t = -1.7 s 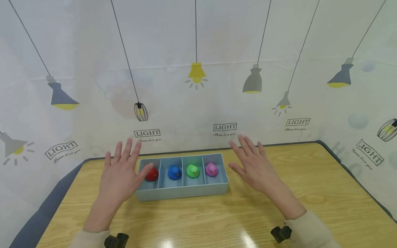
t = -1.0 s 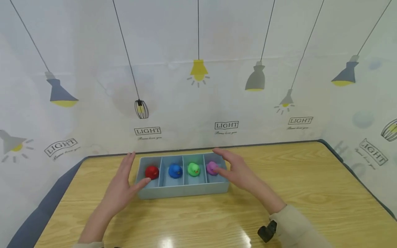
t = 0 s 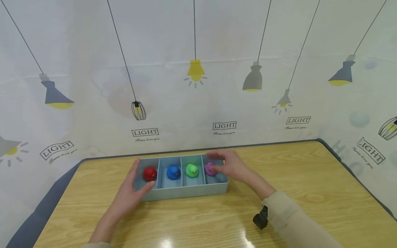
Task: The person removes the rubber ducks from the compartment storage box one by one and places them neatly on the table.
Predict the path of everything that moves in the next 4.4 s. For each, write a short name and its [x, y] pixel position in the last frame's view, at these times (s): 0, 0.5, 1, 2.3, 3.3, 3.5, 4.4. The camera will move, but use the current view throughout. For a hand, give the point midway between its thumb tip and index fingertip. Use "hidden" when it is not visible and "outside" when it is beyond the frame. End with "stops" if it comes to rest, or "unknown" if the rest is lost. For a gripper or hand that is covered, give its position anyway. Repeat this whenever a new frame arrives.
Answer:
pink rubber duck: [210, 169] [210, 169] [210, 169] [212, 170] [217, 161] [224, 161] [239, 174]
right hand: [209, 160] [208, 163] [208, 165] [211, 166] [216, 160] [223, 160] [238, 173]

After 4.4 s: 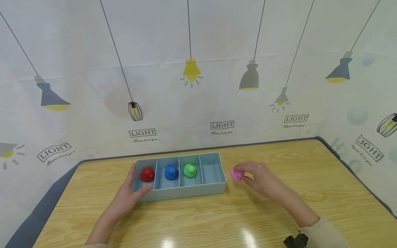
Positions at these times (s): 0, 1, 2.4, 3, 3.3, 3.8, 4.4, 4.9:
right hand: [236, 172] [239, 176] [215, 164] [190, 168] stops

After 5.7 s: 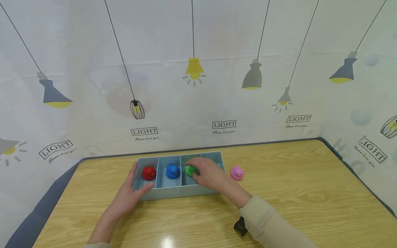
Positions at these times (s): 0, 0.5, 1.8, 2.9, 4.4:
green rubber duck: [192, 170] [192, 170] [192, 170] [191, 174] [233, 161]
right hand: [190, 167] [190, 168] [190, 166] [190, 171] [233, 161]

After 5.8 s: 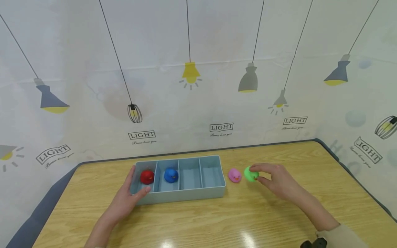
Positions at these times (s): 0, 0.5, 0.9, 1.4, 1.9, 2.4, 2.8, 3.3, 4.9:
right hand: [251, 173] [251, 172] [251, 173] [252, 172] [245, 165] [218, 164] [200, 169] [194, 173] [195, 173]

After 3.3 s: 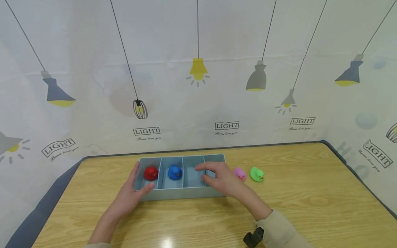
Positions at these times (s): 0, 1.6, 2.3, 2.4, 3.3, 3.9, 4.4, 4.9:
right hand: [199, 171] [199, 171] [199, 171] [199, 171] [183, 169] [169, 171] [171, 172] [174, 171]

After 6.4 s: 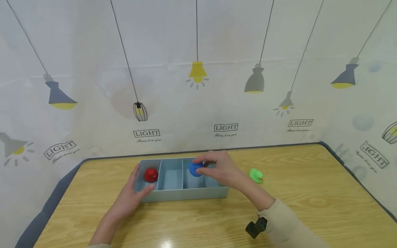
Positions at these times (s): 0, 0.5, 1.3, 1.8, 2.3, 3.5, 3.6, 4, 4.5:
blue rubber duck: [197, 168] [225, 166] [251, 167] [255, 169] [272, 164] [273, 173] stops
right hand: [196, 165] [224, 163] [249, 165] [254, 166] [269, 161] [271, 170] stops

